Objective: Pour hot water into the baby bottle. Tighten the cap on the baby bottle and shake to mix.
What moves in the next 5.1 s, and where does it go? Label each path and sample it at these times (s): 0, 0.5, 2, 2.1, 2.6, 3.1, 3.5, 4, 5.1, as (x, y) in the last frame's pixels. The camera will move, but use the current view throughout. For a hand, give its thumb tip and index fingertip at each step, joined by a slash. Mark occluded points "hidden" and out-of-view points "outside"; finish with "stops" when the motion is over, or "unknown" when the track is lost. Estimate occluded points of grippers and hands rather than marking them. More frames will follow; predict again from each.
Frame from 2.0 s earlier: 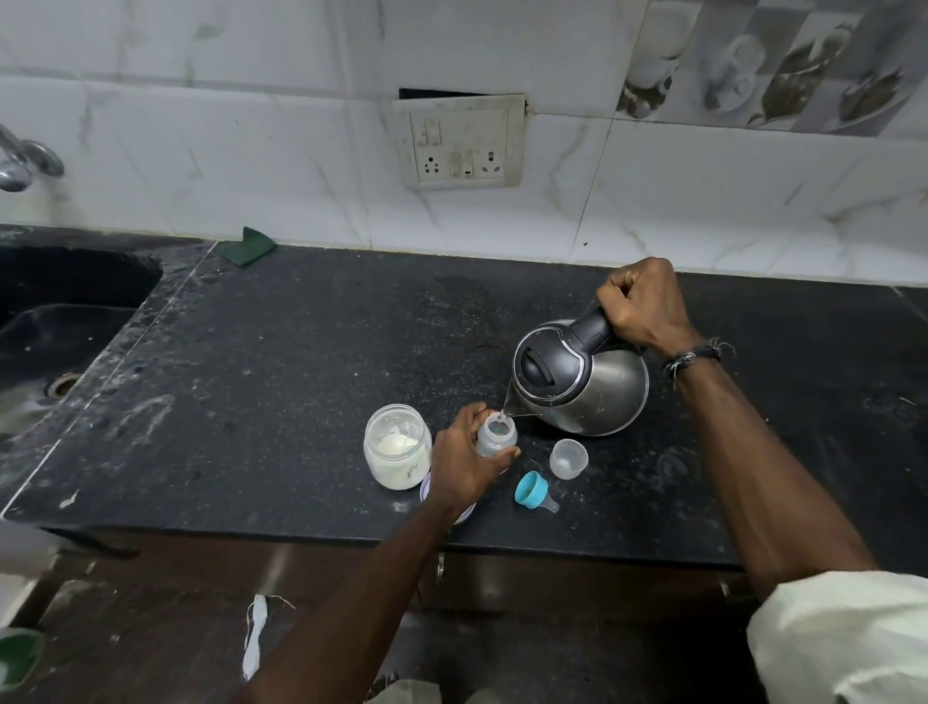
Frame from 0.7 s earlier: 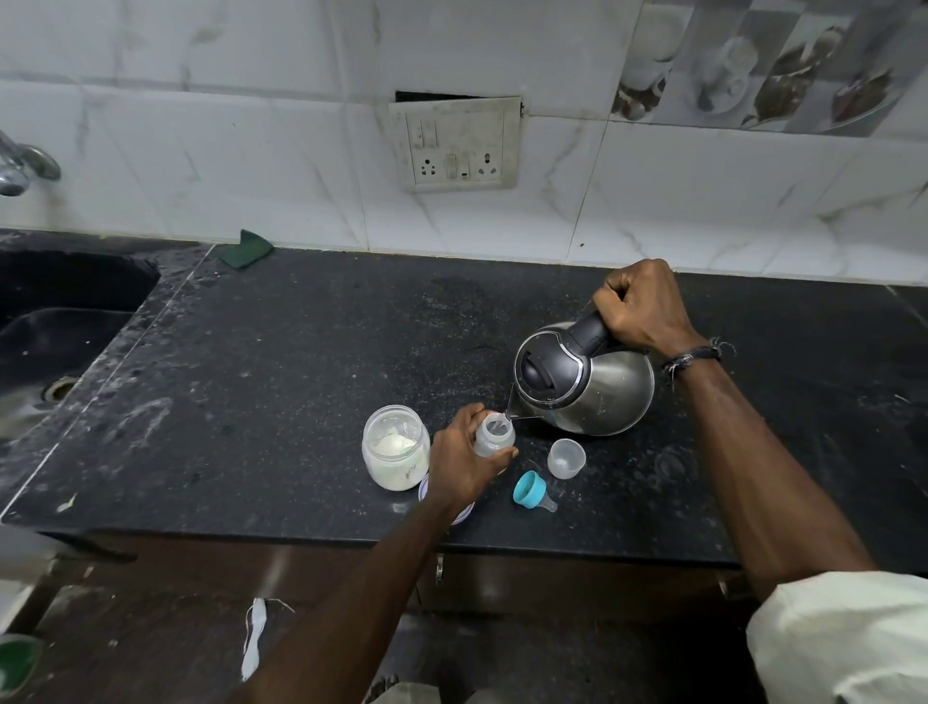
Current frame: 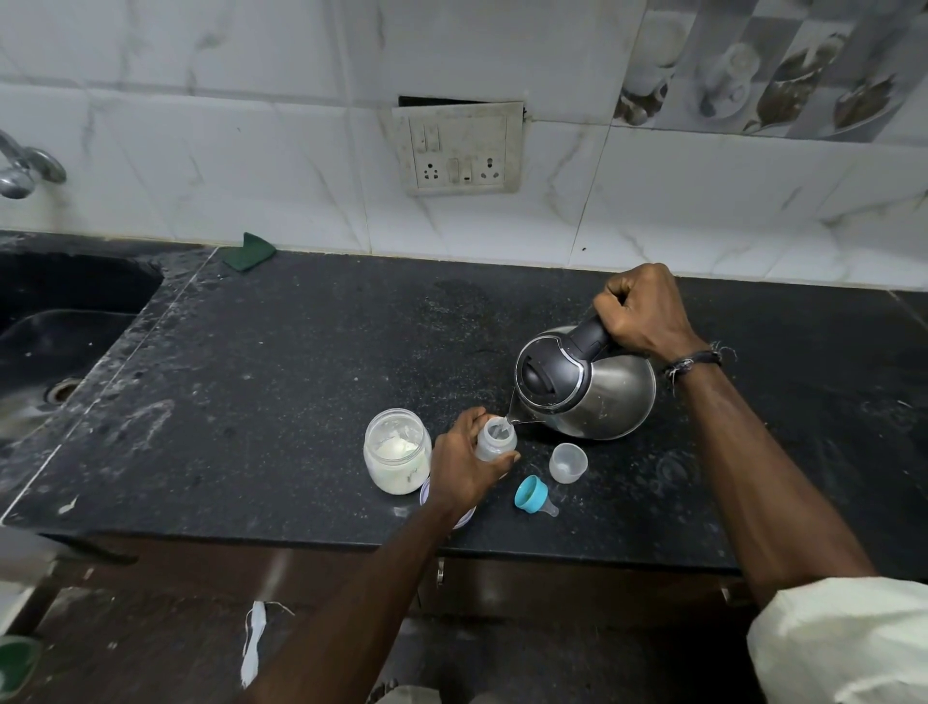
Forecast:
steel electric kettle: (587, 385) (586, 381) (470, 292) stops
blue screw ring with teat: (534, 495) (534, 495) (534, 495) (534, 495) (534, 495) (532, 493) (531, 494) (521, 499) (495, 430)
right hand: (604, 299)/(624, 319) (615, 292)/(631, 317) (545, 245)/(537, 264) (544, 244)/(534, 261) (580, 287)/(575, 287) (531, 508)/(543, 468) (521, 513)/(530, 478) (499, 512)/(522, 478) (501, 445)/(492, 410)

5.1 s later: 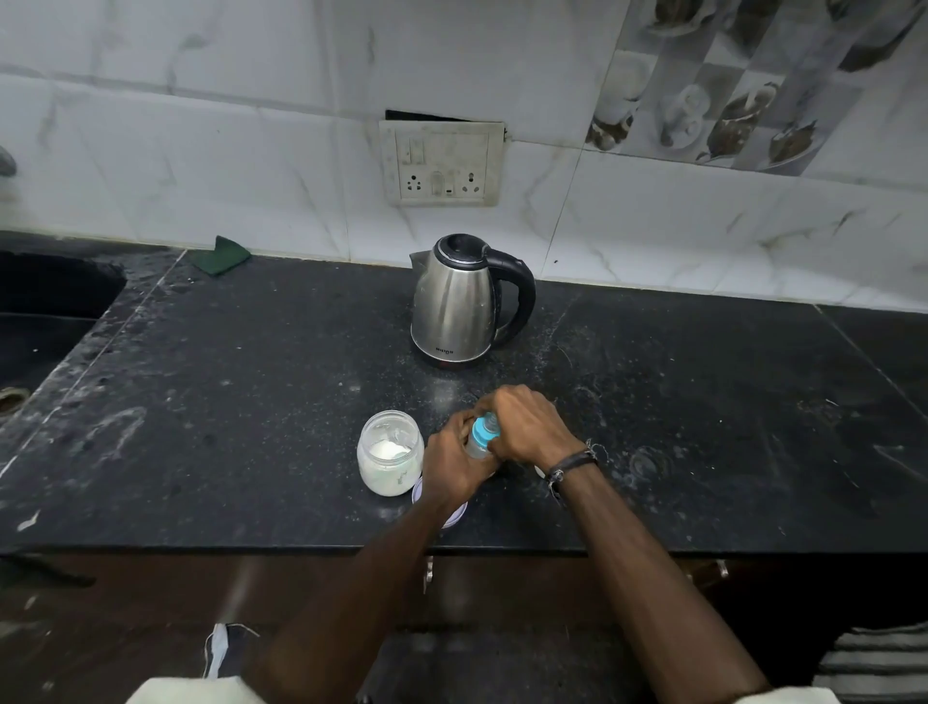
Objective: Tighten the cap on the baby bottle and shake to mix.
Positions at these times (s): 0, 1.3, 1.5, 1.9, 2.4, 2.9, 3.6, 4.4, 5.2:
clear plastic bottle cover: (553, 457) (553, 457) (553, 457) (553, 457) (553, 457) (553, 457) (553, 457) (549, 456) (502, 409)
left hand: (505, 454)/(481, 419) (504, 461)/(480, 418) (502, 454)/(476, 418) (502, 459)/(478, 418) (501, 460)/(480, 419) (503, 453)/(478, 420) (492, 439)/(479, 418) (508, 458)/(477, 420) (508, 456)/(480, 426)
right hand: (494, 443)/(483, 410) (470, 426)/(509, 415) (471, 442)/(514, 422) (475, 431)/(507, 423) (475, 433)/(506, 422) (474, 437)/(497, 419) (476, 415)/(503, 427) (538, 468)/(559, 441) (504, 424)/(496, 390)

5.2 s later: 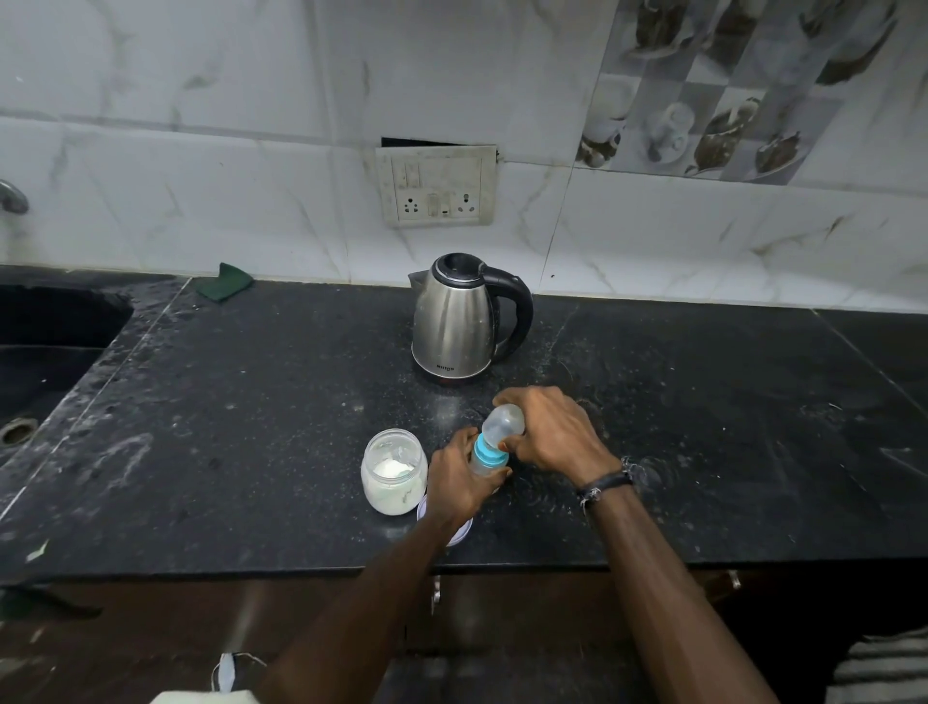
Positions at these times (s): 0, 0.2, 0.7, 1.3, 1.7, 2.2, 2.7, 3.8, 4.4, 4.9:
clear baby bottle: (484, 466) (484, 467) (481, 468) (479, 467) (482, 467) (487, 475) (512, 433) (490, 441) (491, 444) (480, 438)
blue screw ring with teat: (490, 451) (489, 452) (484, 456) (482, 454) (487, 450) (490, 455) (557, 424) (524, 398) (517, 396) (509, 393)
clear plastic bottle cover: (503, 424) (497, 430) (488, 440) (484, 438) (491, 435) (494, 438) (574, 423) (536, 380) (524, 375) (520, 372)
left hand: (511, 471)/(482, 442) (512, 469)/(483, 440) (511, 471)/(483, 435) (510, 468)/(485, 435) (509, 469)/(485, 434) (464, 462)/(433, 393) (298, 477)/(278, 452) (301, 492)/(298, 489) (295, 499)/(284, 482) (296, 497)/(283, 479)
right hand: (505, 439)/(496, 405) (501, 447)/(490, 412) (499, 453)/(488, 430) (488, 456)/(491, 428) (482, 464)/(485, 426) (470, 483)/(488, 430) (507, 428)/(515, 431) (490, 412)/(502, 413) (478, 424)/(495, 415) (475, 428)/(488, 417)

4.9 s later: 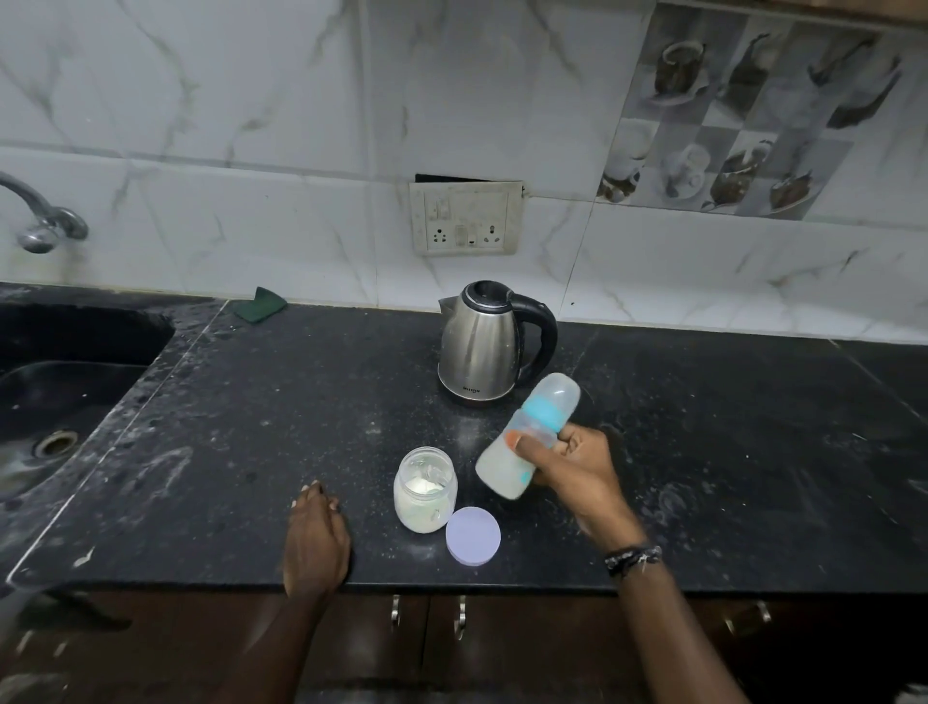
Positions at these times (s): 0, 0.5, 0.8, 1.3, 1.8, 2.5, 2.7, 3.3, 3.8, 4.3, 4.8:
clear baby bottle: (515, 456) (520, 440) (522, 438) (507, 466) (497, 473) (490, 457) (505, 442) (487, 482) (492, 481) (497, 464) (492, 463)
blue screw ring with teat: (542, 412) (559, 402) (556, 399) (519, 421) (508, 425) (520, 411) (543, 405) (502, 425) (503, 426) (509, 410) (509, 410)
clear plastic bottle cover: (557, 392) (576, 386) (571, 383) (526, 397) (512, 402) (532, 392) (558, 391) (507, 402) (506, 401) (515, 388) (517, 387)
right hand: (510, 446)/(522, 435) (517, 437)/(526, 425) (522, 424)/(530, 421) (492, 442)/(506, 432) (486, 452)/(495, 438) (493, 440)/(493, 434) (507, 431)/(505, 426) (491, 451)/(490, 438) (491, 455)/(491, 437) (497, 436)/(496, 425) (494, 436)/(493, 425)

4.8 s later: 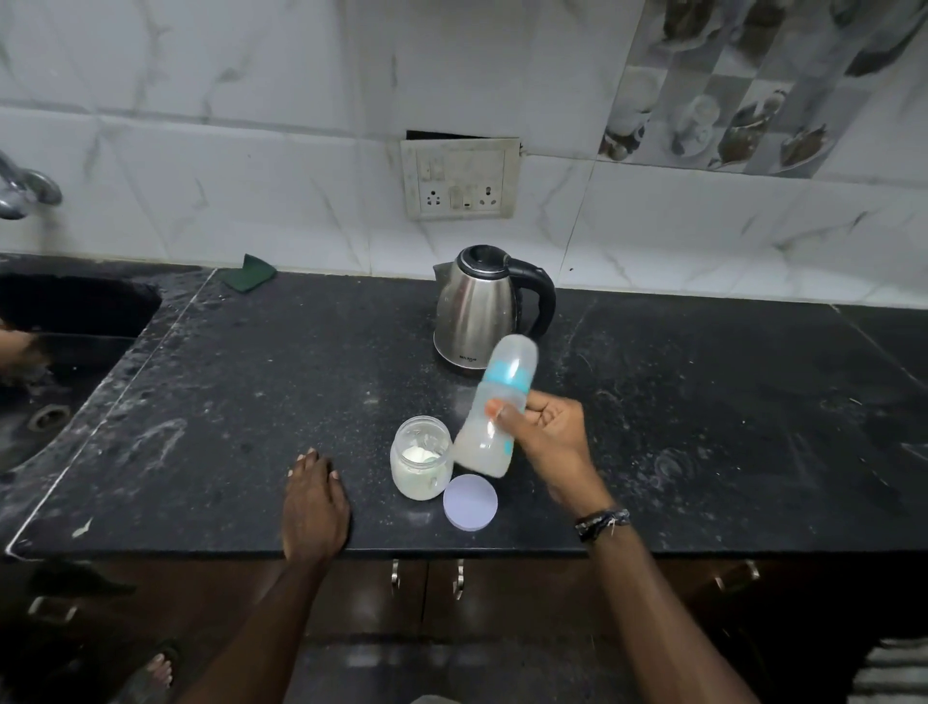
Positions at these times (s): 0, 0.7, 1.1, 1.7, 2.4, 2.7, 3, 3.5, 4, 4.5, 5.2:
clear baby bottle: (489, 431) (491, 445) (494, 427) (497, 433) (501, 425) (509, 439) (505, 453) (505, 455) (500, 444) (507, 442) (503, 471)
blue screw ring with teat: (506, 377) (504, 394) (523, 386) (526, 387) (530, 385) (521, 396) (509, 410) (509, 410) (520, 399) (534, 398) (511, 425)
clear plastic bottle cover: (515, 354) (511, 371) (539, 365) (540, 365) (545, 364) (529, 372) (511, 382) (512, 383) (530, 375) (547, 377) (516, 400)
right hand: (491, 404)/(490, 393) (493, 420)/(495, 409) (493, 424)/(507, 401) (495, 430)/(508, 404) (497, 433)/(514, 403) (490, 432)/(510, 405) (485, 439)/(505, 411) (488, 436)/(503, 409) (497, 432)/(506, 411) (505, 437)/(515, 418) (490, 457)/(503, 439)

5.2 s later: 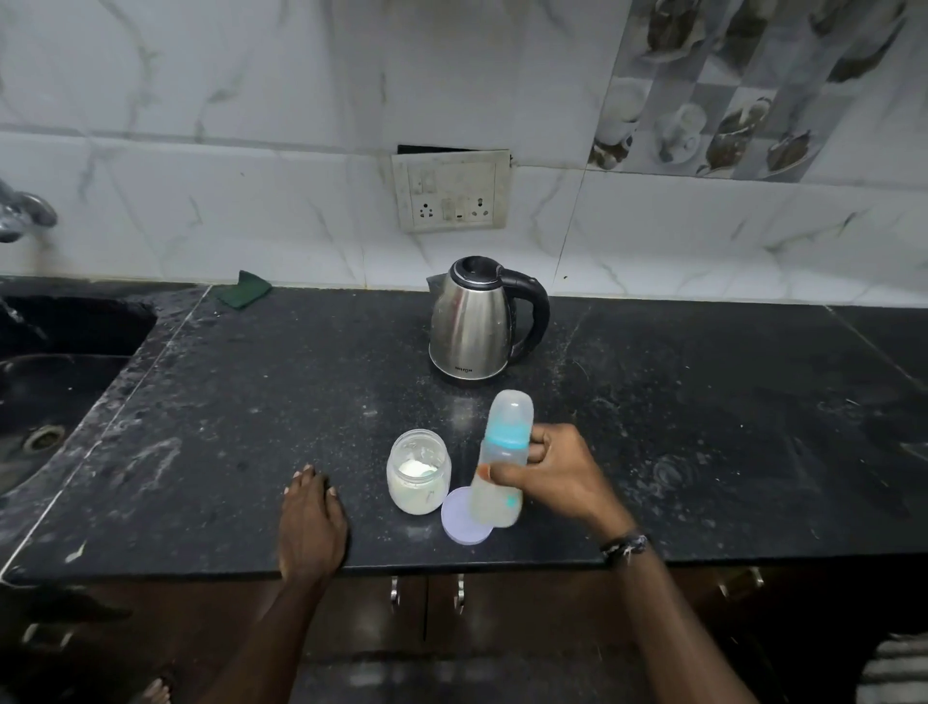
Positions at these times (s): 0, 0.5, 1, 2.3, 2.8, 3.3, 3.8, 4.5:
clear baby bottle: (499, 483) (510, 471) (513, 471) (504, 467) (499, 473) (497, 473) (495, 481) (488, 463)
blue screw ring with teat: (506, 437) (521, 423) (521, 426) (510, 422) (509, 426) (512, 427) (505, 433) (502, 422)
clear plastic bottle cover: (510, 411) (527, 400) (525, 401) (513, 397) (513, 401) (517, 402) (509, 408) (511, 398)
right hand: (486, 469)/(498, 450) (498, 456)/(507, 439) (495, 456)/(509, 434) (491, 451)/(502, 429) (488, 461)/(499, 441) (488, 466)/(501, 445) (484, 468)/(497, 452) (483, 454)/(489, 433)

